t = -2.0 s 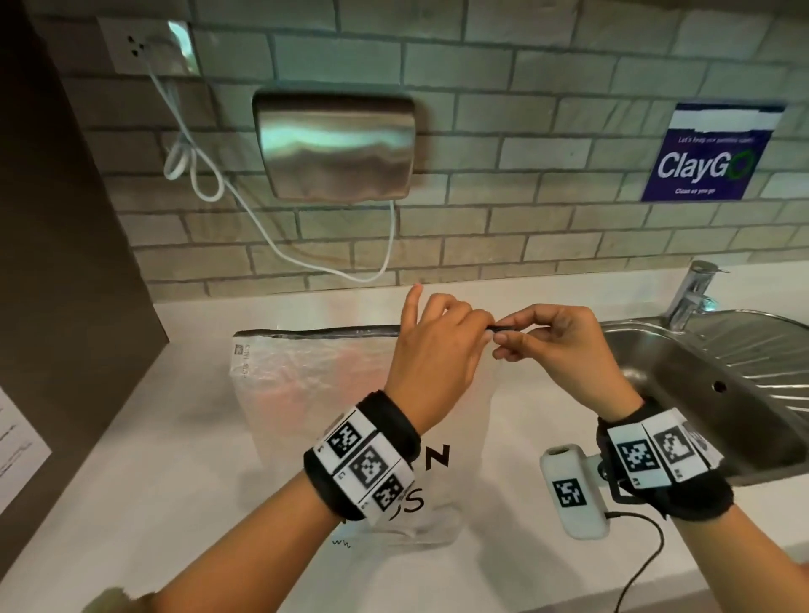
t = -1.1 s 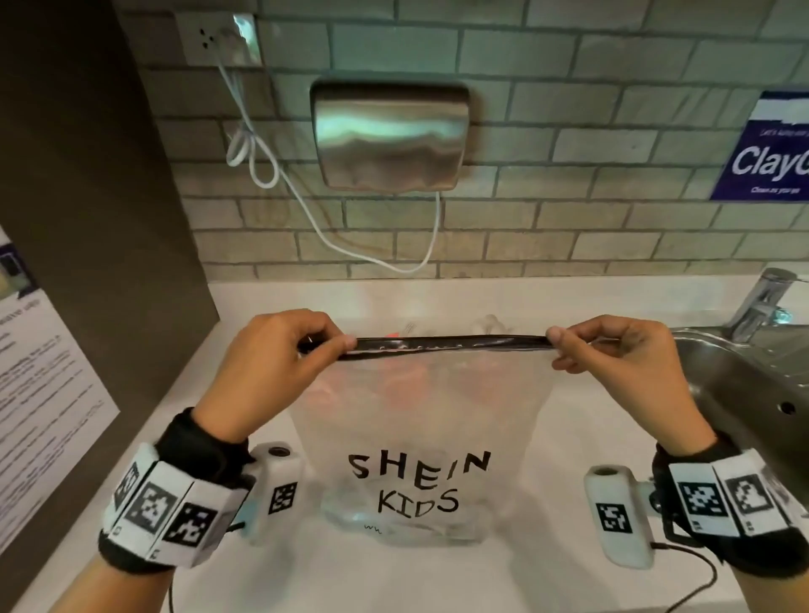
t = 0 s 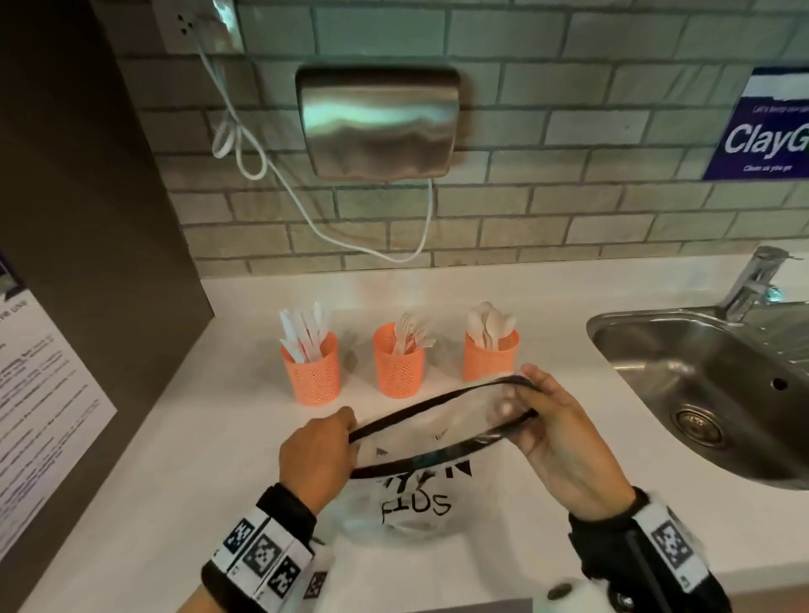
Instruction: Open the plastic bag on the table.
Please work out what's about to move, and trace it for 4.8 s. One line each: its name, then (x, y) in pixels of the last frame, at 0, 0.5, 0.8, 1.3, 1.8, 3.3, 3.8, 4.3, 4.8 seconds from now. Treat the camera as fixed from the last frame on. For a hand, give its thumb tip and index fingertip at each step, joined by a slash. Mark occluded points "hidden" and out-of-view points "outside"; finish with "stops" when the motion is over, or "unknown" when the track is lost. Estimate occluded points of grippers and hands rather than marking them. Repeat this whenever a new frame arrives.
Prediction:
clear plastic zip bag: (423, 470) (412, 471) (430, 476) (415, 488) (428, 501) (422, 492) (434, 493) (417, 482) (425, 473)
bunch of mixed white plastic cutlery: hidden hidden hidden hidden hidden (416, 476) (443, 477) (418, 476) (416, 517)
left hand: (360, 431)/(350, 428) (353, 398)/(362, 385) (418, 490)/(406, 479) (362, 438)/(370, 438) (369, 451)/(363, 507) (357, 499)/(374, 456) (446, 415)/(464, 398) (451, 398)/(437, 394) (387, 398)/(391, 399)
right hand: (507, 385)/(516, 371) (454, 473)/(454, 487) (505, 390)/(498, 395) (444, 510)/(478, 528) (490, 434)/(486, 433) (457, 485)/(444, 429) (344, 559)/(351, 498) (446, 578)/(443, 569) (465, 494)/(446, 445)

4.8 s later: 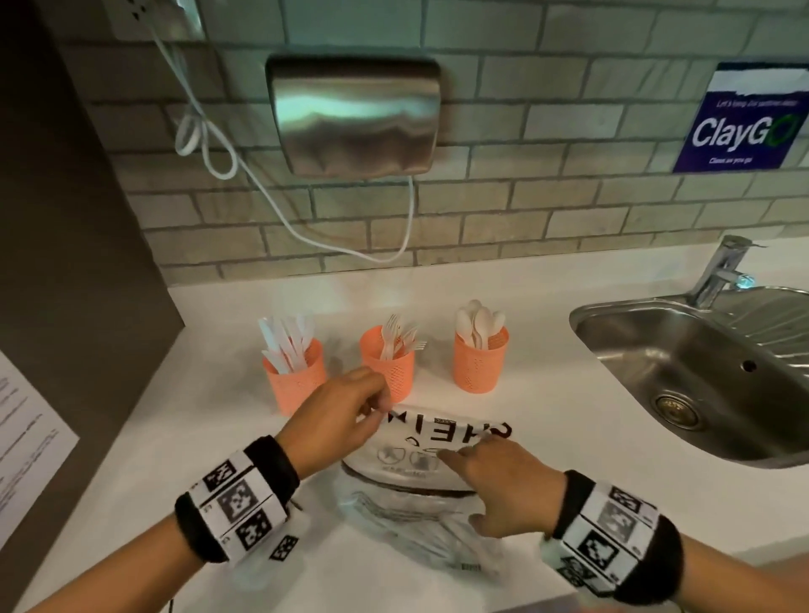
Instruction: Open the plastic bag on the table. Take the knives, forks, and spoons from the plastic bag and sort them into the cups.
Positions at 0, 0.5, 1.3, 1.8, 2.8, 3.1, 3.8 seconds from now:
clear plastic zip bag: (423, 480) (413, 447) (411, 482) (396, 491) stops
bunch of mixed white plastic cutlery: (423, 533) hidden hidden (392, 494) hidden hidden hidden
left hand: (385, 409)/(389, 409) (361, 459)/(363, 420) (359, 486)/(381, 454) (376, 511)/(385, 442) unknown
right hand: (470, 503)/(446, 452) (484, 437)/(455, 432) (447, 464)/(437, 446) (417, 512)/(408, 451) unknown

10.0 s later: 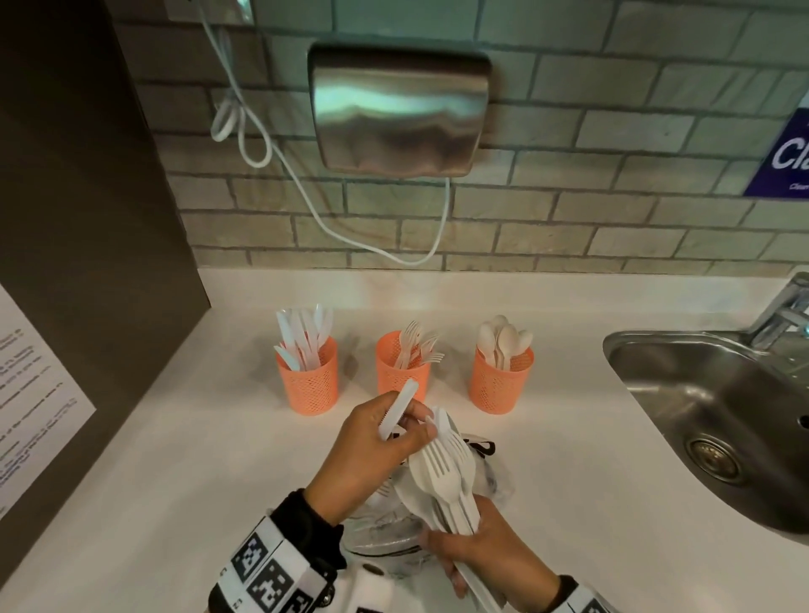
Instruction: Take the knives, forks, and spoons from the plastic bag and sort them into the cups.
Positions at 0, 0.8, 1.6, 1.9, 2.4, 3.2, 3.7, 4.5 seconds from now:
bunch of white plastic knives: (394, 415) (391, 410) (391, 411) (395, 410) (392, 407) (349, 420) (405, 397) (404, 400)
left hand: (433, 427)/(431, 424) (427, 409)/(434, 420) (428, 407)/(421, 421) (427, 404)/(425, 412) (436, 404)/(419, 421) (385, 380)/(393, 378) (458, 433)/(444, 421) (433, 391)/(428, 400)
right hand: (413, 537)/(418, 529) (431, 557)/(419, 524) (437, 571)/(432, 542) (435, 575)/(429, 545) (434, 561)/(420, 527) (430, 528)/(432, 524) (424, 541)/(424, 514) (428, 535)/(437, 524)

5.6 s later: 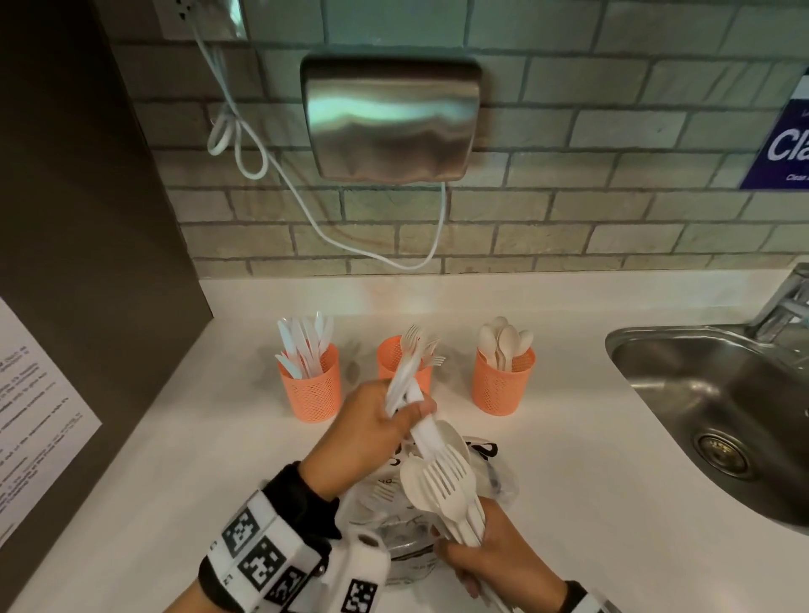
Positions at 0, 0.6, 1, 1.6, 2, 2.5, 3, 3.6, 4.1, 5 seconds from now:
bunch of mixed white plastic cutlery: (453, 499) (453, 504) (452, 508) (469, 498) (475, 488) (488, 474) (488, 476) (457, 459) (469, 457) (506, 445)
bunch of white plastic knives: (399, 392) (396, 428) (385, 425) (328, 409) (394, 424) (392, 423) (403, 447) (370, 430) (360, 428) (283, 292)
left hand: (432, 399)/(426, 416) (443, 414)/(448, 427) (386, 358)/(404, 386) (362, 364)/(379, 366) (436, 419)/(441, 428) (434, 402)/(431, 423) (455, 413)/(444, 424) (380, 367)/(384, 377) (376, 369)/(365, 405) (289, 240)/(297, 276)
right hand: (431, 549)/(431, 529) (428, 552)/(425, 531) (425, 556)/(431, 548) (432, 574)/(425, 498) (453, 565)/(454, 541) (465, 502)/(436, 481) (458, 488)/(434, 474) (437, 489)/(433, 466) (449, 484)/(454, 467) (460, 449)/(482, 487)

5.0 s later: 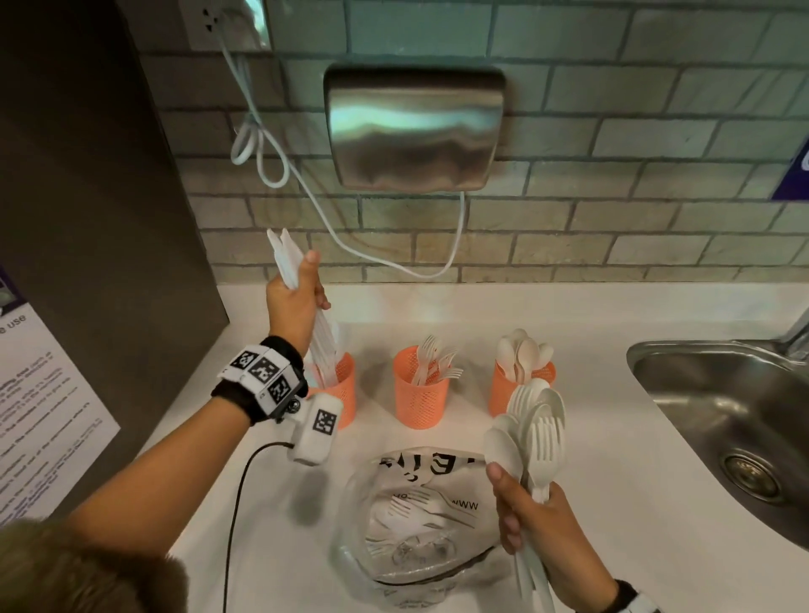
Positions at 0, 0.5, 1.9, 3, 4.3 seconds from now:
bunch of mixed white plastic cutlery: (531, 468) (558, 477) (483, 470) (475, 473) (485, 494)
bunch of white plastic knives: (303, 303) (335, 326) hidden hidden hidden
left hand: (310, 251)/(318, 287) (357, 300)/(356, 321) (471, 427)/(456, 434) (443, 430)/(447, 423) (480, 443)/(470, 457)
right hand: (483, 470)/(505, 511) (509, 476)/(532, 517) (442, 480)/(451, 491) (438, 486)/(436, 465) (433, 532)/(450, 532)

